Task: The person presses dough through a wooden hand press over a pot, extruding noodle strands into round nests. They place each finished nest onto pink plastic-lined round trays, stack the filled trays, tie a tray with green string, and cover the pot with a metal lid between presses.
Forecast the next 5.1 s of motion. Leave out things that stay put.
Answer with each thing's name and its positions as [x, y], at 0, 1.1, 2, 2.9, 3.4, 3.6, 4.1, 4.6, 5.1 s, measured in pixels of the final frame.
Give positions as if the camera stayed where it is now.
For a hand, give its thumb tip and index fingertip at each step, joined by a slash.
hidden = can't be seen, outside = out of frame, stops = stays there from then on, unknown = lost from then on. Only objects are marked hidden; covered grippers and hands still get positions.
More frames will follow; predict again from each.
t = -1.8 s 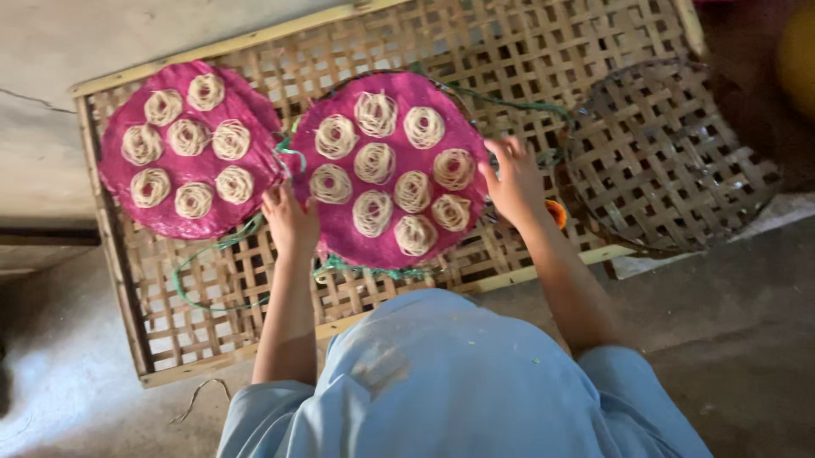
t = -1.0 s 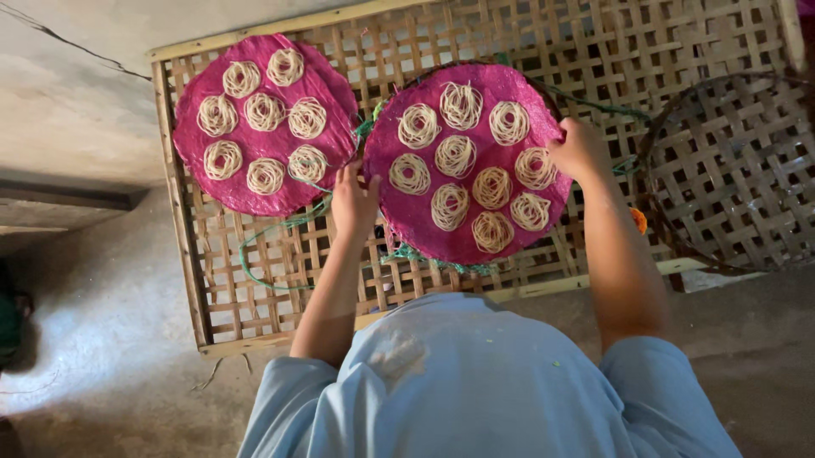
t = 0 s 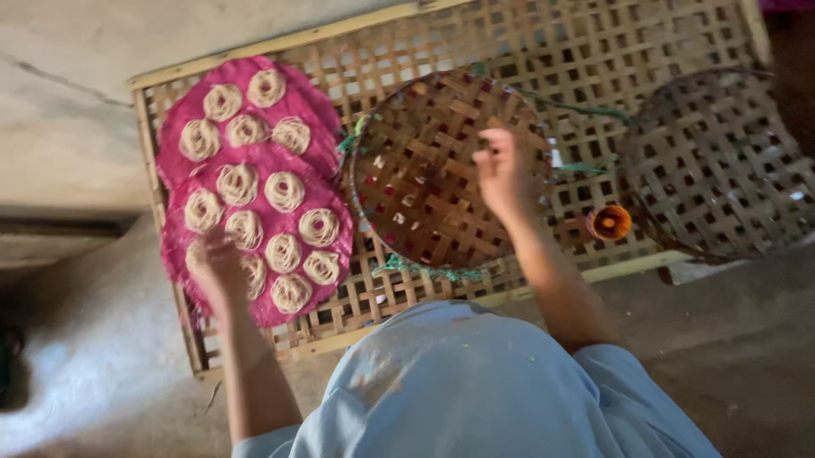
red mat with cream noodle nests: hidden [446, 170] [446, 170] [446, 170] [442, 173] [446, 172] [387, 137] [318, 107] [318, 107]
woven tray with green string: hidden hidden hidden hidden hidden hidden [460, 232] [460, 232] [446, 173]
small yellow cup: hidden [523, 131] [452, 251] [609, 229] [613, 226] [613, 226] [613, 226] [613, 226] [596, 222]
left hand: [209, 245]/[214, 231] [378, 149]/[351, 111] [441, 283]/[433, 233] [370, 221]/[348, 193] [373, 222]/[369, 187] [376, 221]/[375, 188] [279, 159]/[281, 118] [344, 263]/[341, 241] [382, 230]/[364, 223]
right hand: [478, 156]/[484, 141] [685, 169]/[750, 171] [447, 266]/[445, 224] [575, 217]/[619, 192] [517, 151]/[527, 140] [514, 148]/[525, 142] [475, 86]/[474, 83] [666, 176]/[677, 168] [563, 225]/[577, 208]

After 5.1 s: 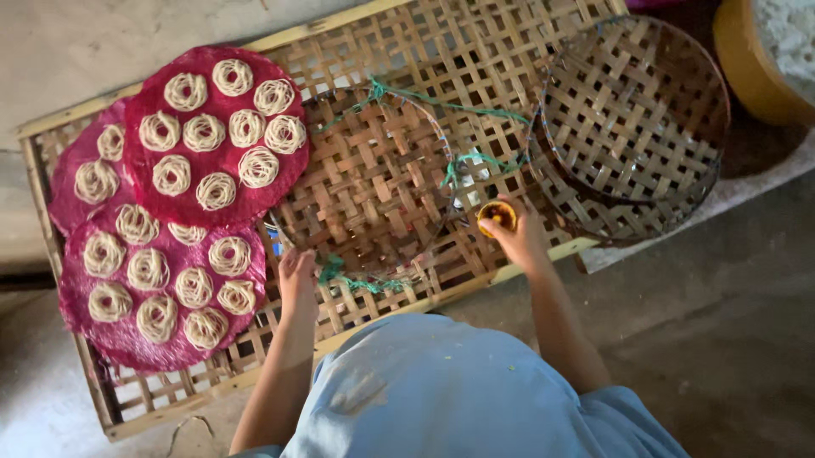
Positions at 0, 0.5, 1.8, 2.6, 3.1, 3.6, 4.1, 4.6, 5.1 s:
woven tray with green string: [360, 186] [363, 174] [582, 63] outside outside outside outside outside outside
small yellow cup: [497, 218] [509, 248] outside outside outside stops
left hand: [314, 249]/[297, 244] [323, 222]/[304, 223] [435, 226]/[434, 210] [756, 100]/[739, 83] outside outside outside outside outside
right hand: [484, 223]/[496, 204] [502, 236]/[513, 216] outside/[777, 154] outside outside outside outside outside outside

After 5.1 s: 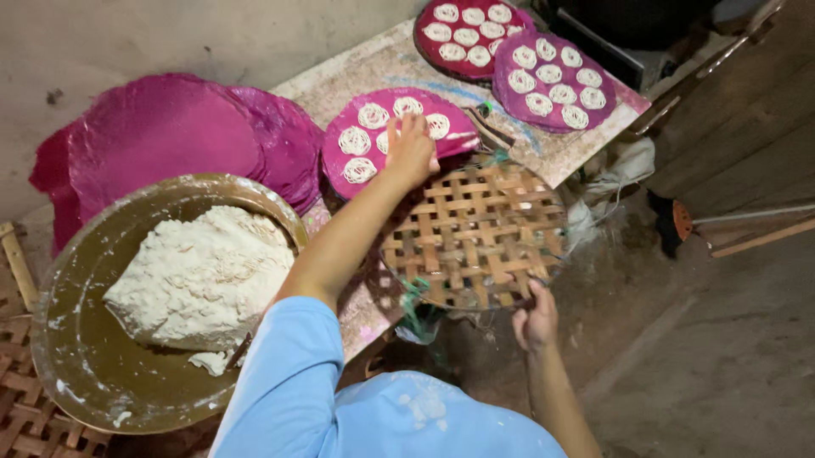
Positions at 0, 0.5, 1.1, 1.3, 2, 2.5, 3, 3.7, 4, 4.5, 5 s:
woven tray with green string: [474, 233] [453, 226] [398, 163] [400, 161] [400, 158] [401, 166] stops
pink mat with white noodle nests: [397, 137] [426, 183] [397, 160] [398, 159] [395, 161] [399, 167] stops
small yellow cup: [340, 258] [340, 258] [340, 258] [340, 258] [340, 258] [340, 258] [334, 265] [342, 262] [336, 266] [333, 270] [361, 274]
left hand: [432, 166]/[428, 150] [469, 233]/[470, 216] [327, 204]/[324, 191] [335, 213]/[344, 208] [326, 346]/[308, 346] [354, 373]/[353, 369] [358, 279]/[314, 255] [360, 280]/[319, 255] [361, 278]/[315, 260] [334, 305]/[325, 295] [354, 339]/[323, 317]
right hand: [535, 284]/[526, 273] [493, 247]/[488, 240] [472, 192]/[452, 186] [466, 186]/[452, 180] [464, 185]/[451, 185] [474, 186]/[474, 190] [479, 177]/[473, 183] [480, 173]/[486, 174] [496, 174]/[501, 164] [352, 295]/[332, 251] [371, 299]/[357, 262]

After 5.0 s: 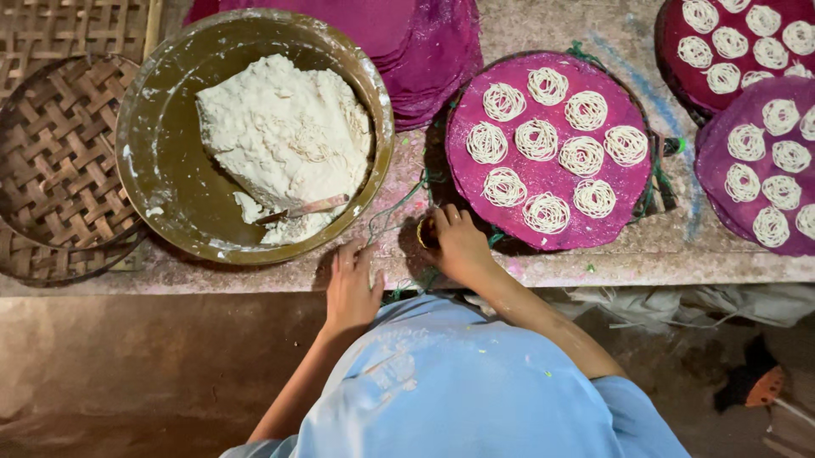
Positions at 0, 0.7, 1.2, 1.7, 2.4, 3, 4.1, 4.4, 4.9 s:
pink mat with white noodle nests: [549, 150] [549, 150] [532, 156] [531, 163] [550, 149] stops
small yellow cup: [429, 233] [424, 241] [415, 235] [416, 227] [463, 202] [466, 90] [529, 223] stops
small green cup: hidden hidden hidden hidden [450, 205] [456, 98] [465, 93] stops
small maroon cup: hidden hidden [428, 239] [428, 239] [428, 239] [428, 239] [446, 233] [540, 163] [646, 102]
left hand: [384, 276]/[371, 238] [406, 230]/[417, 209] [400, 219]/[416, 208] [402, 213]/[416, 201] [437, 174]/[458, 164] [393, 214]/[400, 203] [454, 258]/[445, 197] [481, 253]/[461, 192] [366, 244]/[346, 215]
right hand: [422, 254]/[434, 212] [425, 264]/[425, 201] [630, 101]/[636, 100] [614, 108]/[624, 104] [472, 227]/[457, 173] [463, 114]/[469, 66] [459, 222]/[461, 209] [557, 157]/[554, 147] [671, 97]/[679, 82]

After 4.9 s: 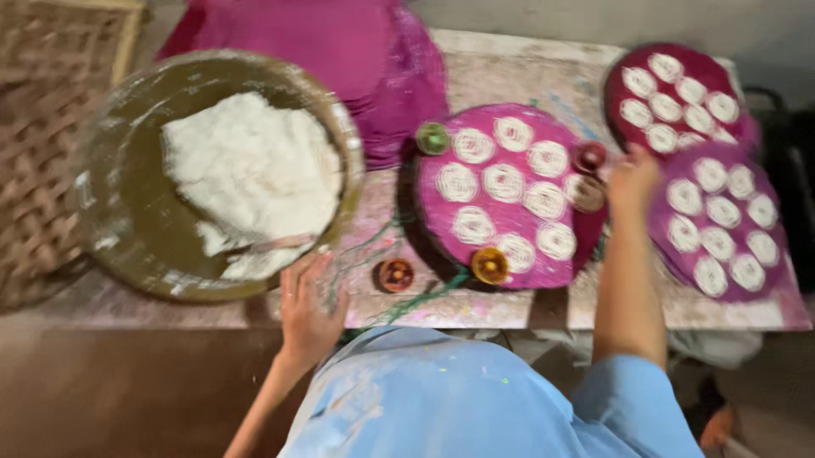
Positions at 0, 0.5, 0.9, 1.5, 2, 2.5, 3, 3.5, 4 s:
round woven bamboo tray: [36, 204] [41, 178] [42, 196] outside [319, 121] [524, 182] [518, 186] [507, 193] [509, 207]
dark round woven bamboo tray: hidden [12, 230] [16, 224] outside [251, 107] [241, 117] [252, 124] stops
purple mat with white noodle nests: [716, 223] [716, 223] [716, 223] [716, 223] [716, 223] [716, 223] [716, 223] [716, 223] [699, 219]
left hand: [337, 281]/[319, 252] outside outside outside [151, 125]/[132, 122] [182, 163]/[165, 143] [414, 202]/[408, 186] [397, 205]/[386, 194] [644, 237]/[655, 218]
right hand: [620, 153]/[627, 140] [450, 162]/[457, 143] [403, 203]/[406, 187] [247, 192]/[244, 172] [440, 152]/[443, 139] [624, 221]/[632, 202] [595, 212]/[608, 198] [594, 231]/[614, 213] [782, 260]/[784, 263]

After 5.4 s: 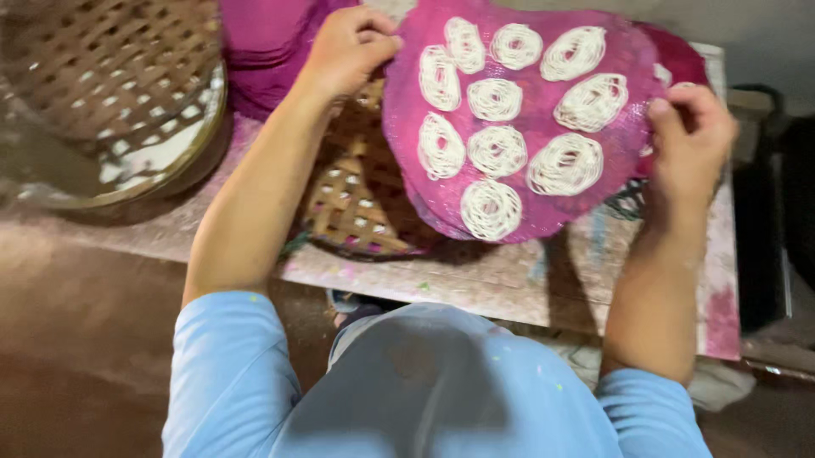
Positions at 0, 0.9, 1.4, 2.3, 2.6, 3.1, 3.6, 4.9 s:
dark round woven bamboo tray: [108, 57] [108, 57] [108, 57] [108, 57] [108, 57] [108, 57] [108, 57] [404, 146]
purple mat with white noodle nests: [520, 121] [392, 153] [393, 149] [393, 149] [393, 149] [393, 149] [393, 149] hidden
small orange cup: [265, 225] [265, 225] [265, 225] [307, 213] [355, 118] [380, 62] [524, 155] hidden
small dark blue cup: hidden hidden hidden [282, 215] [335, 121] [365, 75] [367, 74] hidden
left hand: [399, 49]/[396, 41] [299, 159]/[298, 146] [292, 174]/[290, 155] [311, 244]/[290, 189] [326, 220]/[302, 177] [337, 233]/[309, 171] [88, 180]/[36, 167] [299, 161]/[295, 140]
right hand: [652, 111]/[658, 107] [513, 182]/[510, 196] [529, 180]/[524, 179] [296, 196]/[296, 187] [354, 111]/[352, 105] [388, 58]/[387, 53] [534, 143]/[538, 136] [501, 207]/[516, 181]

